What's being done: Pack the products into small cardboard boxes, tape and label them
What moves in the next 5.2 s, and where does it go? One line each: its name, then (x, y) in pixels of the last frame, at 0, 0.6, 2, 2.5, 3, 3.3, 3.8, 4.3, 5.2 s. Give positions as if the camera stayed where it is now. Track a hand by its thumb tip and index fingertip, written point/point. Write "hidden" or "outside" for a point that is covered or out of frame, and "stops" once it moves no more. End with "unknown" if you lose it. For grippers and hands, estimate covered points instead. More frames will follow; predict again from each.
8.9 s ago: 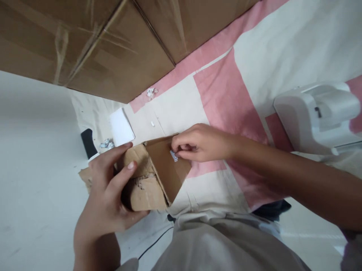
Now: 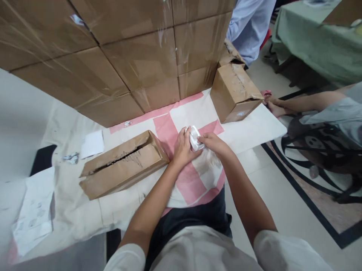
long cardboard box with scribble: (123, 165) (123, 165) (127, 164) (130, 161) (129, 161) (130, 162) (123, 160) (128, 160) (128, 160)
white label sheet: (92, 144) (92, 144) (92, 144) (92, 144) (92, 144) (92, 144) (88, 140) (24, 231) (73, 244)
left hand: (200, 151)/(190, 126) (201, 150)/(190, 127) (94, 181)/(98, 184) (111, 169)/(109, 166) (112, 162)/(110, 152) (87, 153)/(89, 147) (86, 143)/(71, 136) outside outside
right hand: (196, 138)/(199, 143) (199, 144)/(202, 152) (130, 169)/(121, 152) (131, 168)/(125, 151) (133, 168)/(126, 152) (135, 167)/(128, 151) (127, 166)/(122, 151) outside/(6, 241) outside

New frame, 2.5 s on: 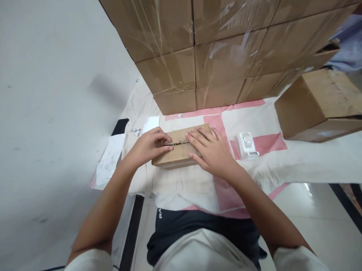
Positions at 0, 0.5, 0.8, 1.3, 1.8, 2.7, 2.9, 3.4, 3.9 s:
white label sheet: (150, 124) (150, 124) (150, 124) (151, 121) (122, 167) (134, 192) (134, 190) (141, 173) (152, 124)
small white label sticker: hidden hidden hidden hidden hidden hidden hidden (96, 191) (110, 184)
left hand: (173, 148)/(171, 145) (172, 143)/(172, 134) (154, 130)/(155, 126) (150, 123)/(142, 115) (111, 176)/(105, 163) (102, 202)/(113, 196) (112, 199)/(107, 197) (92, 197)/(93, 195) (105, 186)/(110, 188)
right hand: (189, 152)/(186, 136) (189, 153)/(186, 137) (191, 153)/(188, 137) (186, 149)/(184, 136) (114, 169)/(120, 168) (126, 196)/(127, 202) (124, 192)/(126, 198) (124, 166)/(127, 172) (144, 115)/(142, 113)

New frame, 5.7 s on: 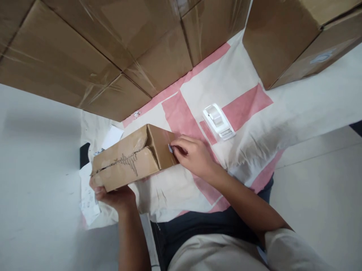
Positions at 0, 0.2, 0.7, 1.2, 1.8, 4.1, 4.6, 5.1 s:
long cardboard box with scribble: hidden hidden (134, 158) (134, 158) (130, 164) hidden hidden hidden
long cardboard box with torn flaps: hidden hidden hidden hidden hidden hidden (46, 66) (55, 74)
small white label sticker: (170, 148) (171, 148) (171, 149) (170, 148) (174, 158) hidden hidden hidden
right hand: (177, 147)/(169, 148) (177, 147)/(169, 148) (177, 149)/(171, 151) (178, 149)/(171, 152) (177, 162)/(178, 164) (248, 15)/outside (57, 103)/(48, 91) (59, 100)/(63, 87)

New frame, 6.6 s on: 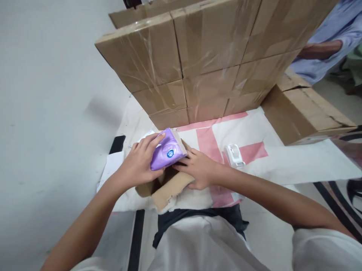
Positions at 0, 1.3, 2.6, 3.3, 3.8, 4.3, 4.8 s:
purple tissue pack: (168, 150) (184, 158) (170, 152) stops
long cardboard box with torn flaps: (165, 183) (165, 158) (164, 154) (171, 151) stops
left hand: (162, 166)/(164, 135) (175, 167)/(183, 155) (149, 169)/(136, 152) (164, 168)/(167, 156) (230, 178)/(232, 164) (237, 169)/(235, 146) (242, 169)/(235, 145)
right hand: (187, 187)/(173, 166) (195, 151)/(195, 142) (187, 160)/(189, 134) (194, 156)/(189, 146) (248, 156)/(242, 161) (239, 155)/(244, 163) (241, 164)/(243, 174)

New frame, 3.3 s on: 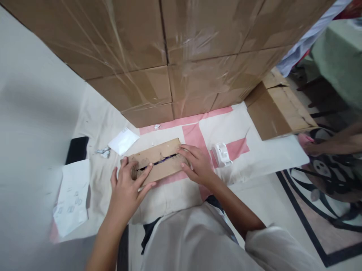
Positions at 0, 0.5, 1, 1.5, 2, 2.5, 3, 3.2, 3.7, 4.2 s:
left hand: (149, 181)/(152, 166) (220, 180)/(224, 167) (225, 166)/(223, 145) (230, 167)/(223, 144) (228, 166)/(225, 147) (229, 166)/(224, 147) (228, 166)/(225, 149) (227, 166)/(225, 149) (225, 166)/(225, 148) (217, 186)/(218, 184)
right hand: (185, 164)/(179, 153) (236, 156)/(230, 160) (228, 155)/(233, 163) (230, 165)/(231, 173) (229, 164)/(229, 172) (230, 164)/(230, 172) (230, 165)/(231, 173) (230, 165)/(230, 173) (231, 165)/(229, 173) (217, 189)/(216, 191)

